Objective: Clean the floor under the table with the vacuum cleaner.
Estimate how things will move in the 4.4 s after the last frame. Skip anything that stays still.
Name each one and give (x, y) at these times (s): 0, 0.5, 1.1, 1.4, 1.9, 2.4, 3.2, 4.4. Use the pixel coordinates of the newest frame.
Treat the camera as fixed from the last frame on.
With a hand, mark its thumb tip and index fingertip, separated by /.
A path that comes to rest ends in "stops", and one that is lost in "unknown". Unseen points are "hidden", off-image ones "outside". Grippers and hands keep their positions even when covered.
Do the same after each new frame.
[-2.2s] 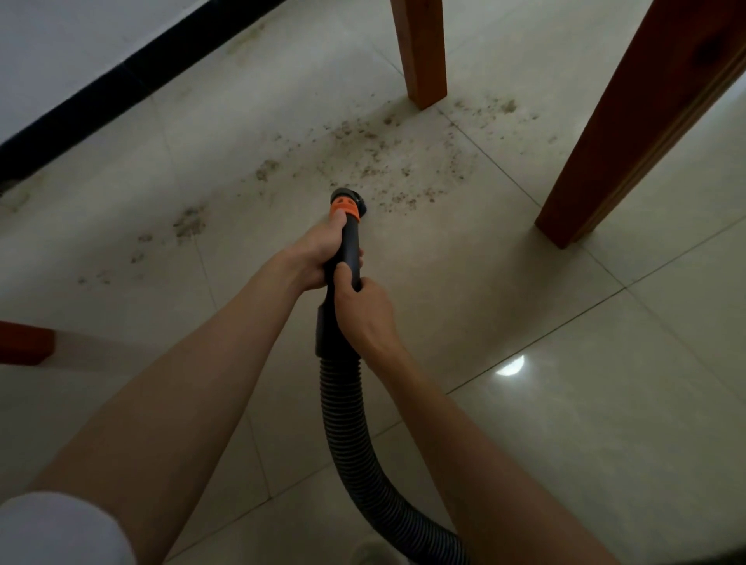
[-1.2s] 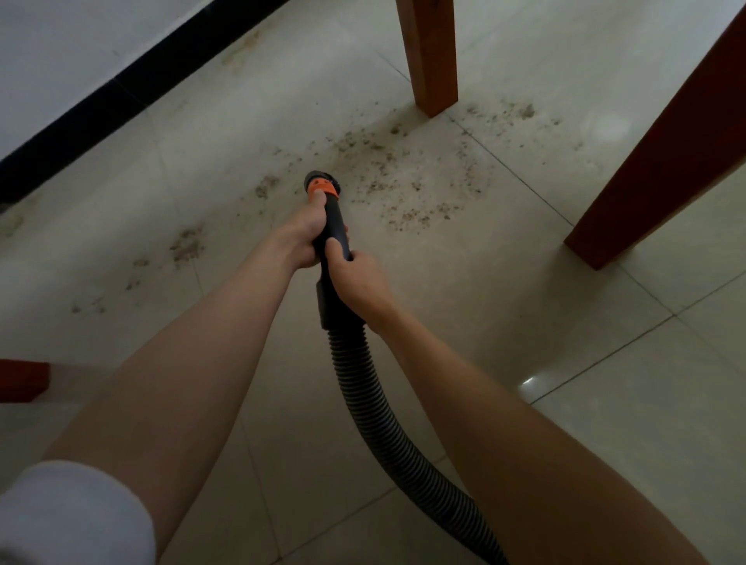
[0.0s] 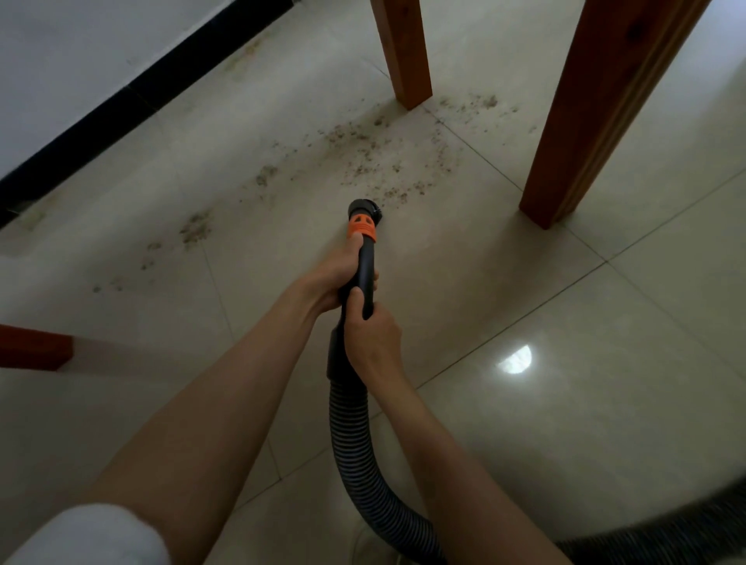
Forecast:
black vacuum hose handle with orange collar and brush nozzle: (366, 262) (371, 251) (364, 227) (361, 216) (354, 200) (334, 178) (337, 257) (377, 274)
left hand: (360, 230)/(379, 265) (366, 219)/(381, 252) (358, 199)/(375, 229) (352, 187)/(371, 219) (348, 174)/(363, 202) (328, 153)/(346, 183) (338, 218)/(353, 257) (368, 246)/(385, 285)
right hand: (355, 286)/(350, 316) (358, 271)/(352, 300) (355, 244)/(352, 274) (352, 232)/(347, 263) (348, 216)/(343, 244) (326, 188)/(327, 219) (327, 283)/(322, 307) (373, 229)/(371, 243)

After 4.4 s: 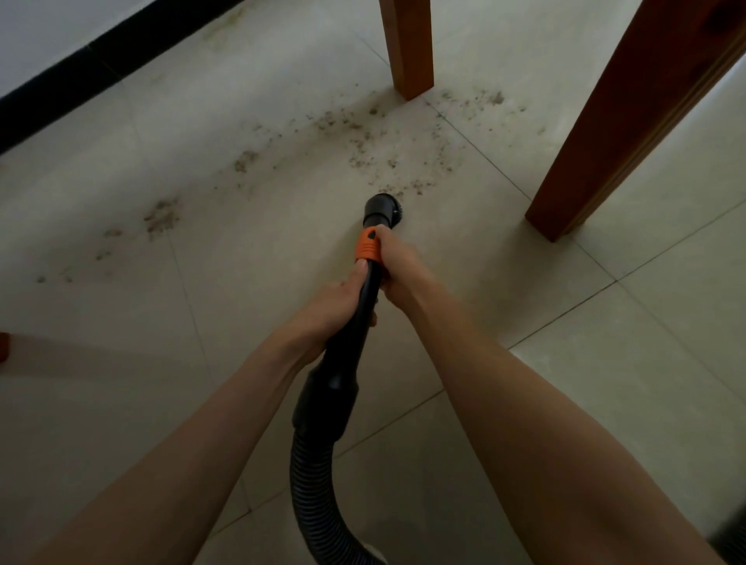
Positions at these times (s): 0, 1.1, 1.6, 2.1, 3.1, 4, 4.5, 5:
black vacuum hose handle with orange collar and brush nozzle: (371, 284) (358, 243) (354, 229) (350, 207) (362, 255) (459, 255) (444, 233) (431, 219)
left hand: (363, 254)/(381, 299) (364, 241)/(373, 283) (350, 226)/(367, 265) (351, 216)/(365, 256) (362, 266)/(372, 314) (462, 274)/(451, 321) (450, 253)/(436, 298) (435, 240)/(427, 286)
right hand: (368, 232)/(364, 247) (366, 208)/(353, 227) (353, 188)/(342, 207) (350, 166)/(340, 193) (363, 219)/(348, 249) (453, 212)/(441, 242) (437, 194)/(426, 221) (420, 182)/(413, 212)

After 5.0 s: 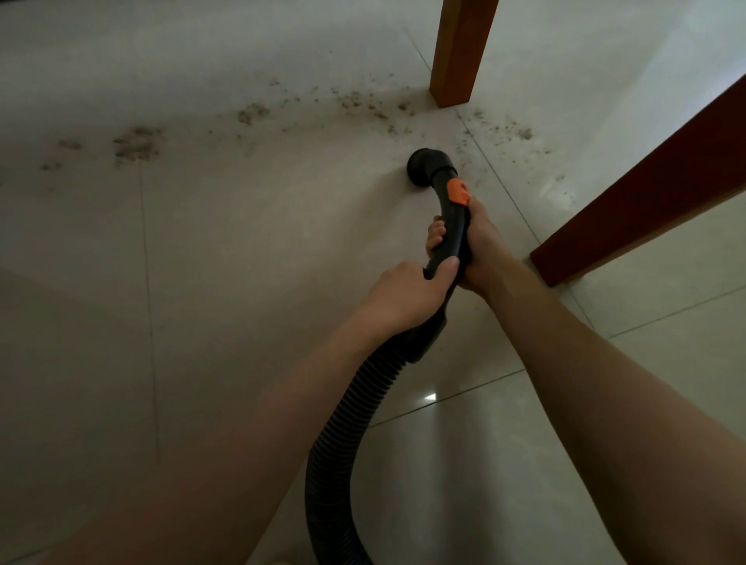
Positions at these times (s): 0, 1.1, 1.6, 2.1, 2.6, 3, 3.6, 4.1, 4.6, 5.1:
black vacuum hose handle with orange collar and brush nozzle: (455, 231) (394, 167) (377, 168) (392, 161) (419, 155) (421, 169) (454, 188) (447, 211) (464, 194) (443, 229)
left hand: (456, 254)/(435, 300) (391, 182)/(383, 231) (371, 169)/(376, 221) (390, 157)/(382, 206) (425, 149)/(406, 195) (424, 159)/(394, 201) (461, 179)/(418, 225) (454, 201)/(412, 249) (471, 185)/(429, 232) (447, 228)/(406, 282)
right hand: (449, 190)/(434, 218) (407, 129)/(375, 163) (396, 121)/(373, 155) (397, 138)/(377, 164) (425, 134)/(404, 158) (431, 146)/(408, 169) (464, 167)/(443, 186) (458, 187)/(433, 205) (477, 170)/(451, 189) (446, 213)/(427, 221)

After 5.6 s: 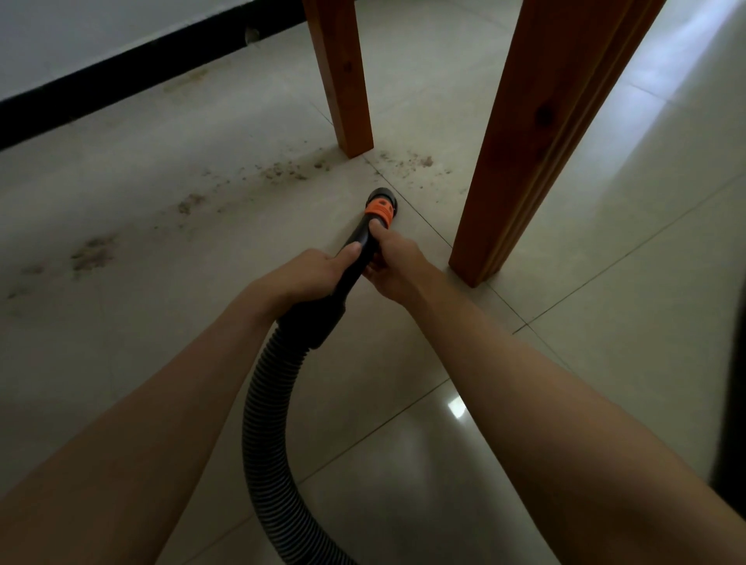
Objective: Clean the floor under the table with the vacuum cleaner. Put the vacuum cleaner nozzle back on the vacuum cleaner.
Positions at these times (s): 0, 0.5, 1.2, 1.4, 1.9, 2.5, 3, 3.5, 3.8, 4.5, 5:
black vacuum hose handle with orange collar and brush nozzle: (362, 243) (345, 259) (385, 251) (388, 248) (363, 286) (368, 333) (466, 467) hidden hidden hidden hidden
left hand: (361, 242)/(342, 293) (344, 260)/(323, 311) (391, 250)/(362, 301) (391, 244)/(364, 299) (366, 288)/(344, 340) (376, 338)/(358, 383) (482, 482)/(484, 543) unknown
right hand: (366, 227)/(363, 241) (349, 241)/(344, 255) (388, 235)/(383, 246) (390, 232)/(388, 244) (362, 275)/(356, 281) (368, 320)/(360, 327) (467, 448)/(443, 453) outside unknown

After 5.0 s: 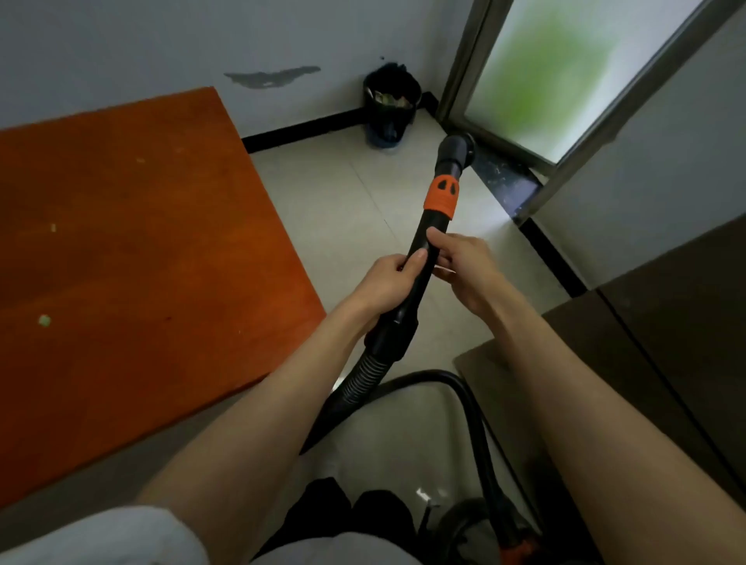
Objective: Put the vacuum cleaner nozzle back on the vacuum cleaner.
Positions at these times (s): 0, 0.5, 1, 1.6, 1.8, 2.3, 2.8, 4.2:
black vacuum hose handle with orange collar and brush nozzle: (424, 245) (440, 78) outside outside outside (592, 52) (489, 111) (355, 303)
left hand: (424, 248)/(427, 275) (442, 83)/(444, 106) outside outside outside (585, 52)/(581, 56) (483, 105)/(483, 110) (354, 301)/(361, 300)
right hand: (425, 234)/(417, 242) (439, 63)/(430, 67) outside outside outside (600, 50)/(594, 53) (501, 115)/(500, 117) (351, 307)/(356, 307)

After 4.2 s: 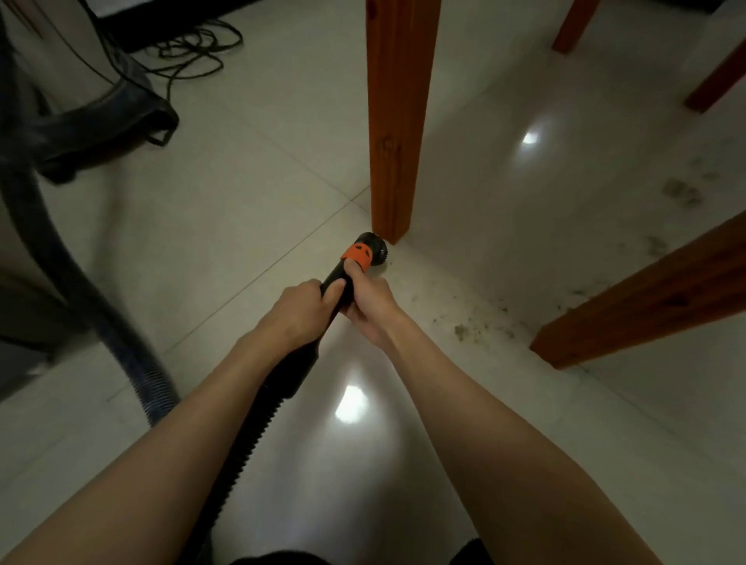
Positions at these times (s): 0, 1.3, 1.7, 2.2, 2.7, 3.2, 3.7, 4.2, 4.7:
black vacuum hose handle with orange collar and brush nozzle: (338, 282) (411, 298) (397, 317) (430, 316) (404, 328) (404, 359) (423, 377) (422, 372) (441, 347)
left hand: (341, 277)/(326, 305) (417, 299)/(395, 319) (402, 315)/(375, 338) (437, 317)/(410, 335) (404, 331)/(378, 358) (417, 364)/(390, 386) (432, 383)/(411, 402) (431, 378)/(416, 395) (452, 351)/(434, 370)
right hand: (342, 265)/(332, 277) (418, 286)/(403, 290) (397, 303)/(392, 308) (432, 302)/(420, 305) (409, 304)/(398, 312) (416, 329)/(397, 335) (434, 344)/(423, 352) (436, 334)/(424, 352) (455, 316)/(442, 331)

